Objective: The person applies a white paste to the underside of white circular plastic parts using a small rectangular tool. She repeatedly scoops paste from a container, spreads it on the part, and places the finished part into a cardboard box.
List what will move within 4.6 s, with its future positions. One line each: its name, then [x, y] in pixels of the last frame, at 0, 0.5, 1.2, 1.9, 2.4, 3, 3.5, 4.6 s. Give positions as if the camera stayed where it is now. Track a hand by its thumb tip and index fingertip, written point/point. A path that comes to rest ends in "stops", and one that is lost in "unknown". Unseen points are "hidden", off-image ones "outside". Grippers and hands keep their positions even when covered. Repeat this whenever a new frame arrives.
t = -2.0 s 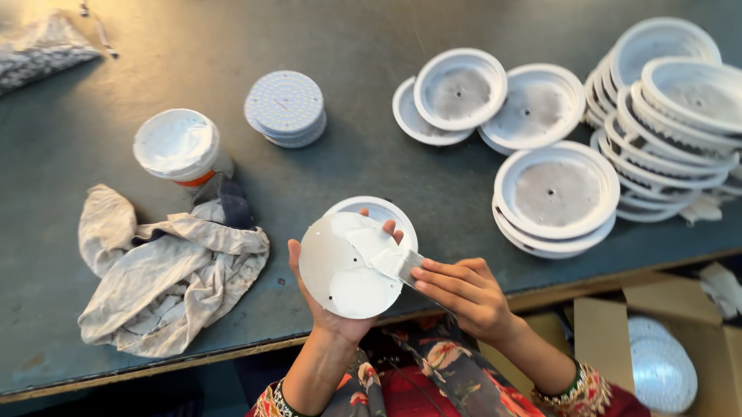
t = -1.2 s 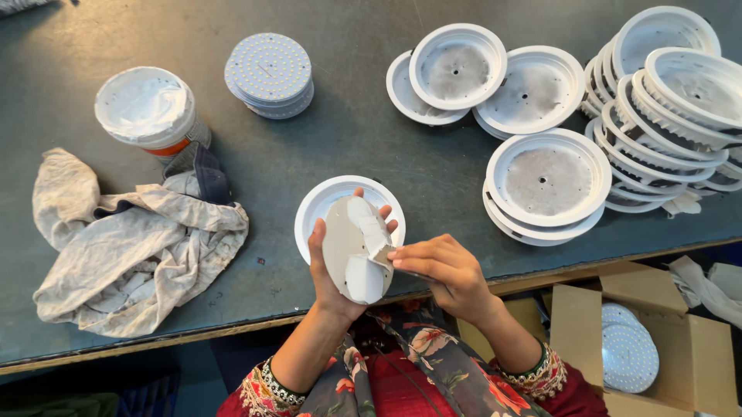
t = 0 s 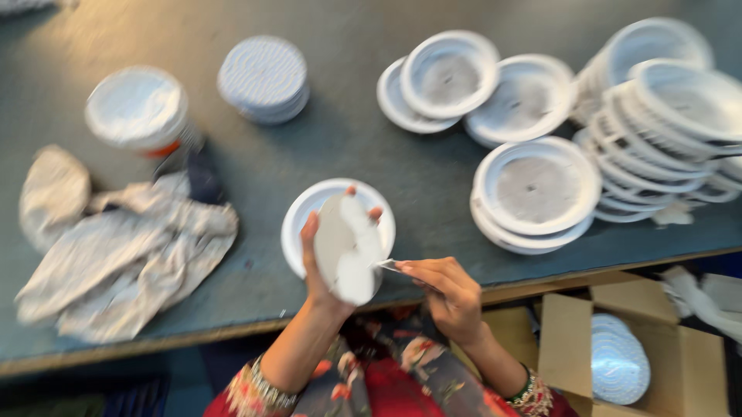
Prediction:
small metal scraper: [390, 265] [395, 221] [385, 285] [383, 213] [374, 232] [366, 250] [386, 287] [376, 274]
round LED board: [349, 249] [368, 240] [353, 229] [372, 250] [369, 241] [361, 233] [360, 238] [356, 244]
left hand: [309, 216]/[353, 192] [334, 203]/[375, 184] [317, 206]/[342, 179] [348, 240]/[364, 191] [342, 227]/[347, 187] [321, 221]/[338, 190] [313, 211]/[345, 190] [307, 220]/[354, 189]
right hand: [418, 273]/[406, 264] [422, 231]/[409, 221] [421, 282]/[405, 271] [398, 221]/[393, 209] [389, 241]/[384, 226] [384, 265]/[374, 250] [410, 298]/[404, 288] [404, 287]/[392, 278]

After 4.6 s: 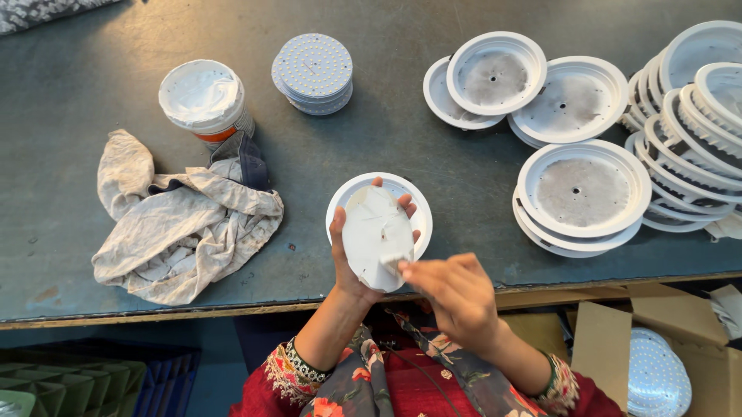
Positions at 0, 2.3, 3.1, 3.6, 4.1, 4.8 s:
small metal scraper: [397, 265] [474, 245] [449, 242] [339, 242] [328, 242] [193, 111]
round LED board: [378, 237] [478, 4] stops
white round lamp housing: [496, 73] [475, 102] [359, 269] [347, 267] stops
left hand: [332, 211]/[378, 183] [474, 64]/[468, 56] [318, 239]/[326, 223] [318, 236]/[323, 221] stops
right hand: [424, 280]/[413, 271] [474, 246]/[465, 239] [468, 243]/[460, 232] [357, 260]/[335, 247] [360, 256]/[340, 238] [216, 112]/[210, 120]

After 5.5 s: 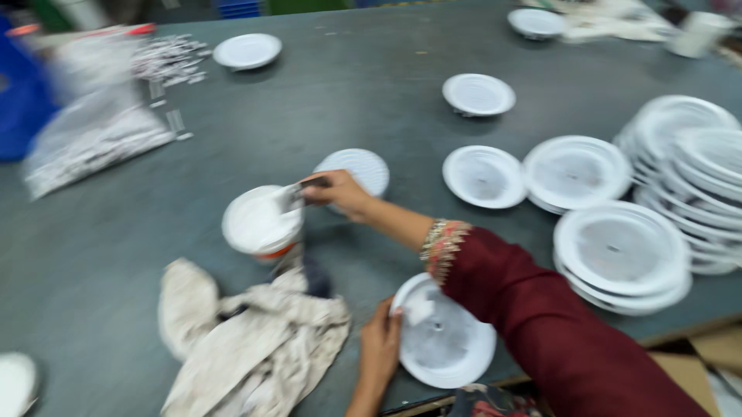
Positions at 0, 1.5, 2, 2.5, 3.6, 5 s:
small metal scraper: [297, 192] [503, 311] [453, 301] [426, 303] [431, 296] [458, 305]
right hand: [307, 193]/[300, 188] [509, 308]/[496, 298] [481, 312]/[468, 302] [454, 310]/[432, 300] [457, 299]/[434, 299] [486, 311]/[462, 307]

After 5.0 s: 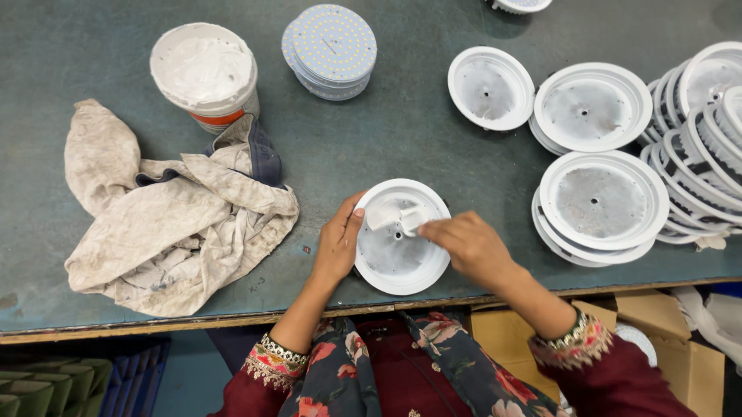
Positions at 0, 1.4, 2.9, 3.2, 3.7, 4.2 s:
small metal scraper: [414, 225] [418, 209] [445, 227] [440, 215] [441, 237] [441, 230]
white round lamp housing: [400, 236] [396, 217] [419, 232] stops
left hand: [359, 208]/[367, 194] [378, 175]/[376, 174] [390, 201]/[392, 192] [388, 200]/[391, 192] stops
right hand: [442, 236]/[418, 227] [446, 219]/[426, 209] [443, 252]/[437, 230] [465, 234]/[451, 218] [465, 245]/[444, 233] [460, 244]/[441, 228]

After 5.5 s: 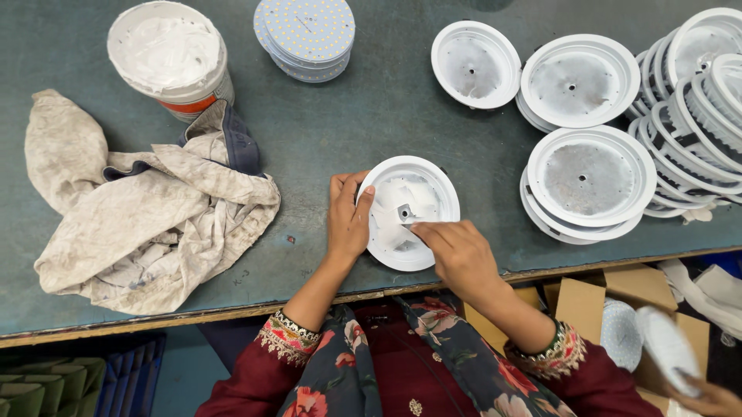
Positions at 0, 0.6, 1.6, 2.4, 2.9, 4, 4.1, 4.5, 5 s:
small metal scraper: [409, 227] [464, 209] [449, 214] [457, 207] [461, 204] [400, 209] [390, 200] [392, 210] [411, 223]
round LED board: [308, 25] [308, 25] [307, 28] [341, 83] [340, 74] [370, 187] [372, 186] [372, 189] [344, 175]
stack of round LED boards: [305, 41] [305, 41] [308, 44] [336, 92] [333, 87] [328, 76] stops
left hand: [369, 187]/[371, 177] [344, 167]/[319, 138] outside [387, 89]/[361, 9] [367, 138]/[371, 47] [308, 155]/[362, 120] [312, 156]/[365, 122] [317, 157]/[362, 133] [282, 149]/[327, 124]
right hand: [434, 244]/[416, 228] [479, 214]/[471, 203] [461, 214]/[454, 204] [471, 207]/[463, 200] [475, 204]/[468, 198] [437, 229]/[428, 217] [428, 224]/[414, 212] [423, 232]/[411, 222] [441, 244]/[431, 236]

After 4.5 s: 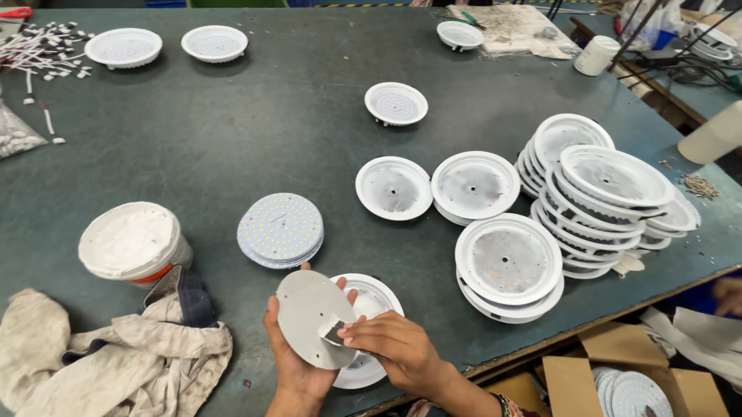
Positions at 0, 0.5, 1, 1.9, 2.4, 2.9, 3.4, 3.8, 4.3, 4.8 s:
small metal scraper: [335, 334] [353, 341] [457, 262] [331, 335] [340, 318] [335, 331] [330, 366] [363, 344] [347, 326] [323, 317]
round LED board: [317, 319] [291, 313] [277, 335] [312, 316] [310, 321] [294, 321] [285, 333] [323, 311] [313, 327] [326, 328]
left hand: [270, 303]/[308, 271] [240, 304]/[281, 269] [209, 336]/[271, 275] [275, 320]/[287, 272] [253, 321]/[295, 267] [240, 326]/[278, 272] [236, 336]/[270, 285] [292, 291]/[327, 259] [265, 337]/[298, 275] [309, 359]/[305, 270]
right hand: [366, 345]/[351, 340] [385, 352]/[371, 348] [477, 274]/[472, 259] [364, 349]/[347, 338] [374, 327]/[358, 315] [368, 341]/[349, 331] [364, 368]/[347, 362] [388, 351]/[382, 339] [377, 337]/[363, 320] [347, 341]/[334, 321]

